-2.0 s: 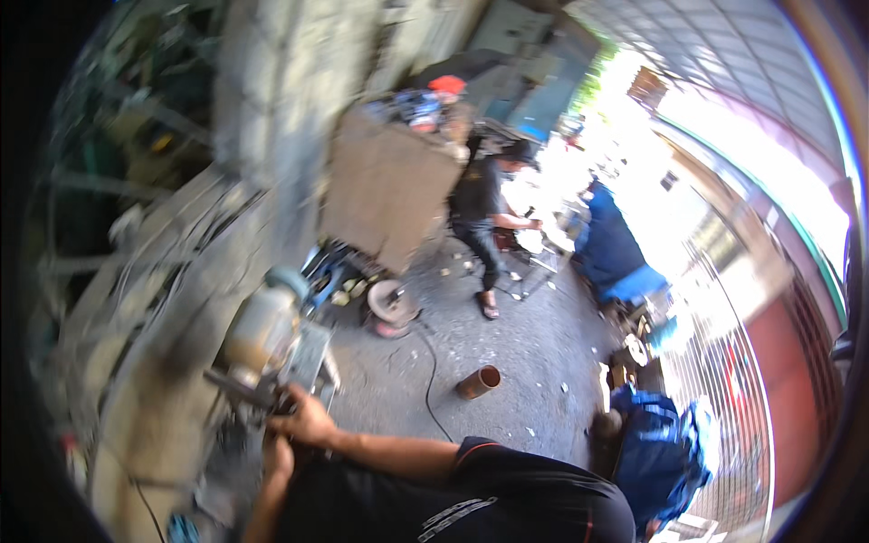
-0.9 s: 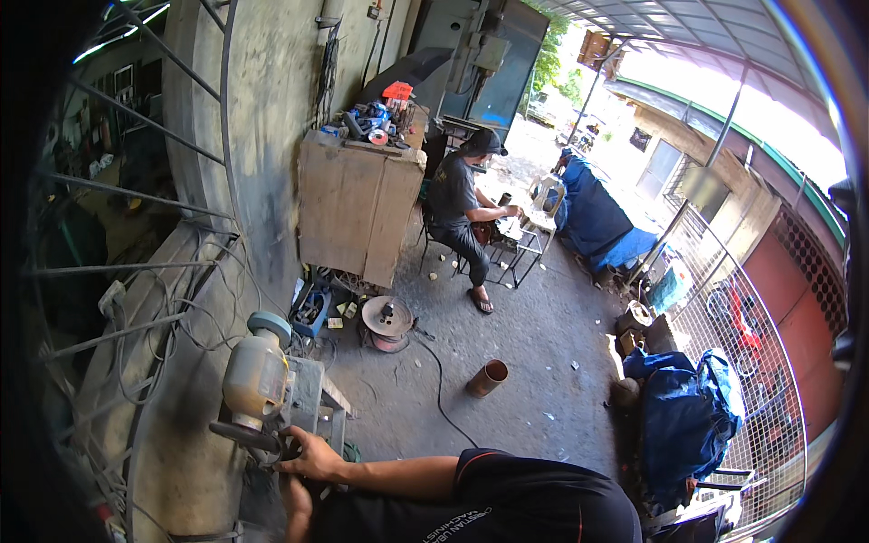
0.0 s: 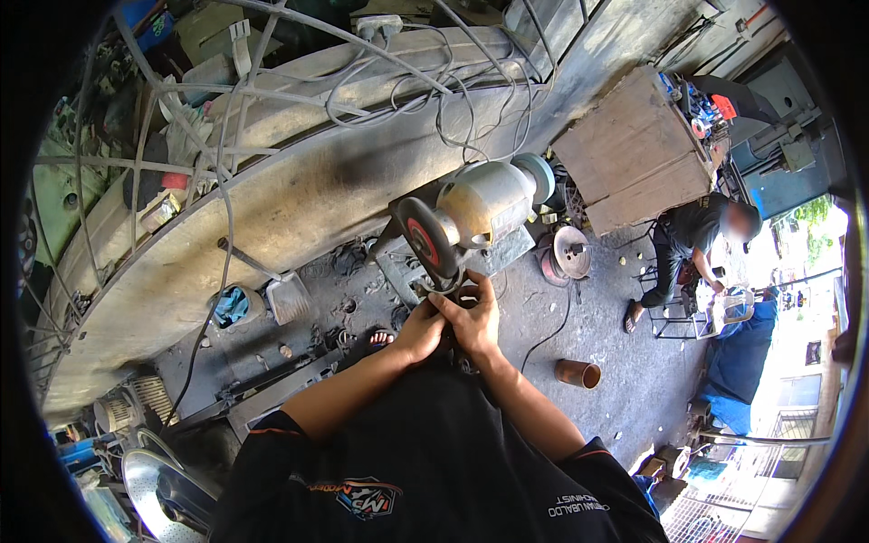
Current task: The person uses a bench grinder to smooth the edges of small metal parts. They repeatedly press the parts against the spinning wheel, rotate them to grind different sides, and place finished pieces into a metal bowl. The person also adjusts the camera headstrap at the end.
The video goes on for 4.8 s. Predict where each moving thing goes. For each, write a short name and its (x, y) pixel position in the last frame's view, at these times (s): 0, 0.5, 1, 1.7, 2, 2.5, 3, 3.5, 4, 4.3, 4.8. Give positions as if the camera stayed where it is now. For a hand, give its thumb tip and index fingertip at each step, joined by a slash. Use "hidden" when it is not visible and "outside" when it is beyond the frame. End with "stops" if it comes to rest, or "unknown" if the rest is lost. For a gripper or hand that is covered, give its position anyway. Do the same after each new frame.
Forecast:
metal connecting rod: (452, 307) (454, 296) (456, 295) (453, 306) (458, 294) (460, 292) (452, 301) (452, 307) (441, 287) (433, 281) (435, 294)
left hand: (451, 305)/(461, 296) (455, 296)/(466, 287) (455, 296)/(466, 287) (447, 305)/(452, 300) (455, 298)/(460, 286) (458, 297)/(463, 286) (454, 301)/(462, 294) (450, 307)/(461, 299) (433, 290)/(449, 283) (423, 283)/(439, 285) (432, 299)/(446, 297)

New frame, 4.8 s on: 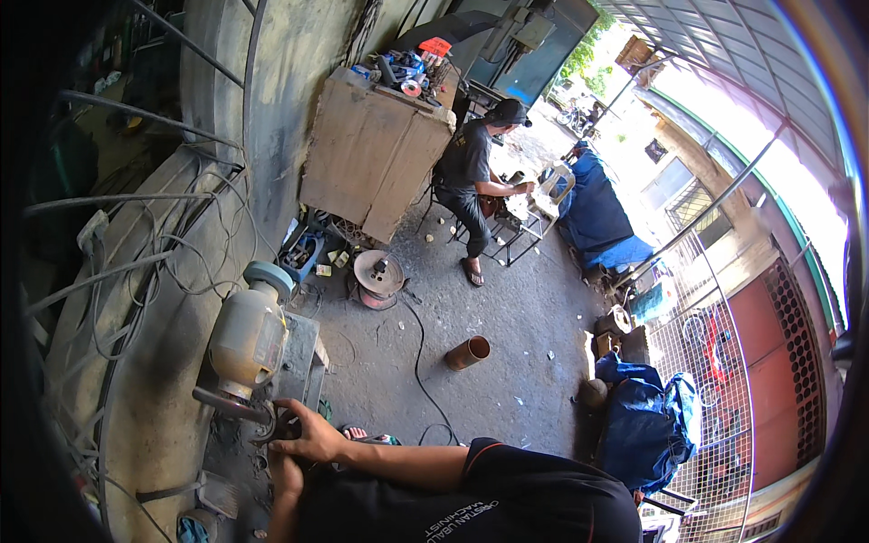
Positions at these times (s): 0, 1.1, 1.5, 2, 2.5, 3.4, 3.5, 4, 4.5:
metal connecting rod: (278, 433) (292, 427) stops
left hand: (280, 437)/(291, 424) (291, 427)/(294, 416) (296, 436)/(294, 425) stops

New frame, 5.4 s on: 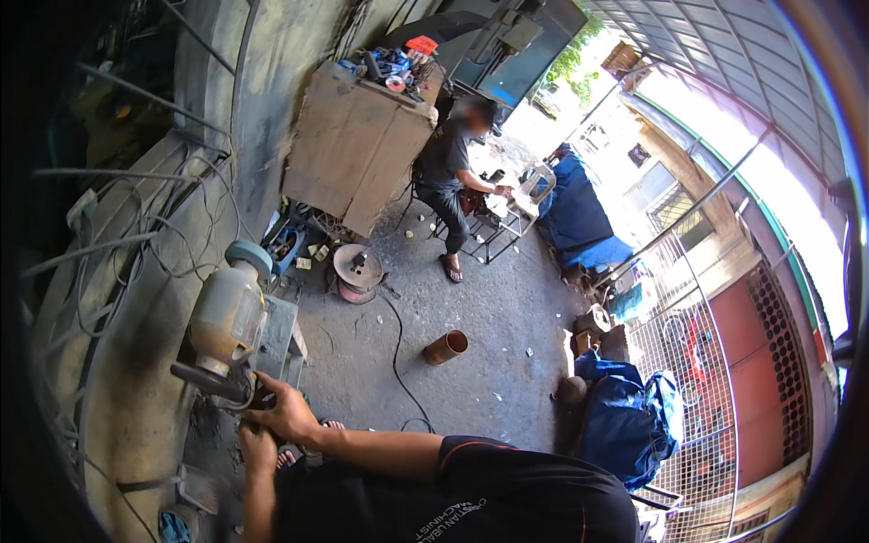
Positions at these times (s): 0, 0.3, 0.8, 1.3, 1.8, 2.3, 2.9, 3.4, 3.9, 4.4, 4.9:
metal connecting rod: (255, 409) (252, 408) (258, 407) (271, 408) (306, 428) (312, 421) (275, 408) (255, 411) (252, 404) (258, 409) (266, 405)
left hand: (264, 414)/(264, 401) (257, 419)/(257, 407) (264, 416)/(261, 406) (277, 421)/(271, 410) (314, 430)/(289, 402) (329, 432)/(305, 417) (280, 406)/(270, 402) (270, 410)/(273, 401) (272, 409)/(273, 395) (275, 409)/(273, 404) (278, 410)/(276, 402)
right hand: (251, 415)/(256, 373) (247, 418)/(253, 377) (252, 412)/(253, 380) (255, 415)/(253, 381) (319, 446)/(290, 392) (327, 435)/(288, 385) (273, 386)/(264, 374) (263, 406)/(258, 378) stops

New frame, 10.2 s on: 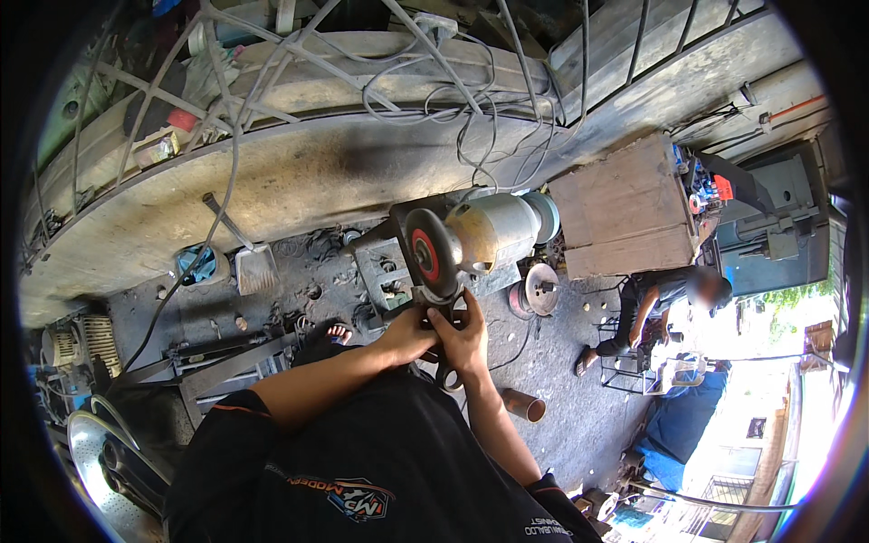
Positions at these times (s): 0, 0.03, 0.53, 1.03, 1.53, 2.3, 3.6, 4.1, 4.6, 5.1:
metal connecting rod: (439, 326) (438, 326) (436, 330) (436, 334) (441, 328) (439, 329) hidden (532, 400) (552, 428) (548, 446)
right hand: (433, 314)/(465, 291) (434, 312)/(466, 289) (427, 315)/(458, 296) (426, 318)/(454, 299) (431, 307)/(458, 290) (426, 311)/(456, 291) (468, 424)/(461, 434) (552, 357)/(549, 337) (581, 433)/(580, 409) (579, 453)/(585, 432)

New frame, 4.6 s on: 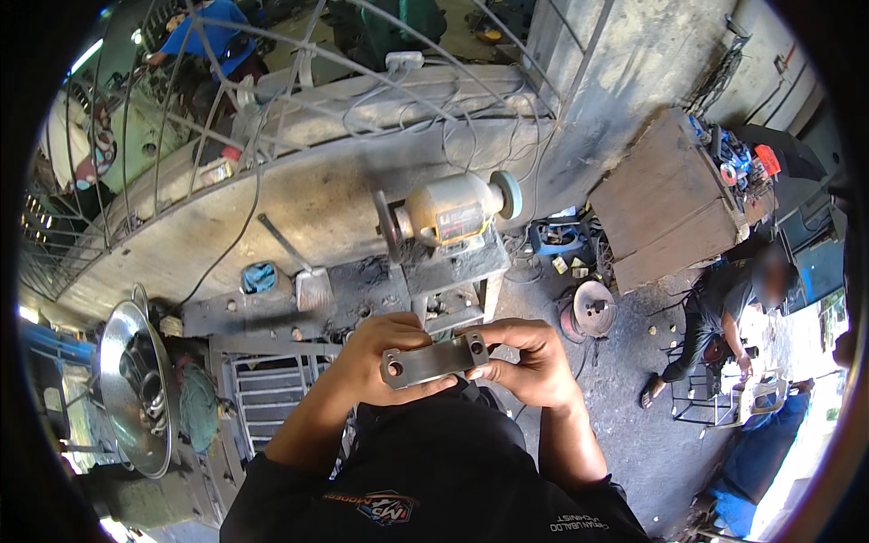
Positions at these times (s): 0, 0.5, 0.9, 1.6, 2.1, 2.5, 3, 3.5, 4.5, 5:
metal connecting rod: (434, 361) (413, 373) (336, 335) (350, 323) (356, 288) (360, 266) (381, 278) (398, 300) (401, 304) (390, 288)
left hand: (446, 381)/(426, 366) (407, 369)/(402, 350) (333, 333)/(319, 316) (335, 324)/(352, 316) (341, 280)/(364, 280) (347, 247)/(368, 264) (375, 265)/(389, 278) (394, 290)/(406, 301) (411, 306)/(410, 298) (396, 285)/(403, 290)
right hand: (469, 375)/(463, 340) (453, 394)/(441, 352) (365, 366)/(363, 323) (384, 295)/(381, 313) (383, 288)/(386, 287) (384, 275)/(387, 274) (400, 283)/(402, 281) (408, 288)/(410, 282) (406, 292)/(385, 288) (398, 278)/(384, 284)

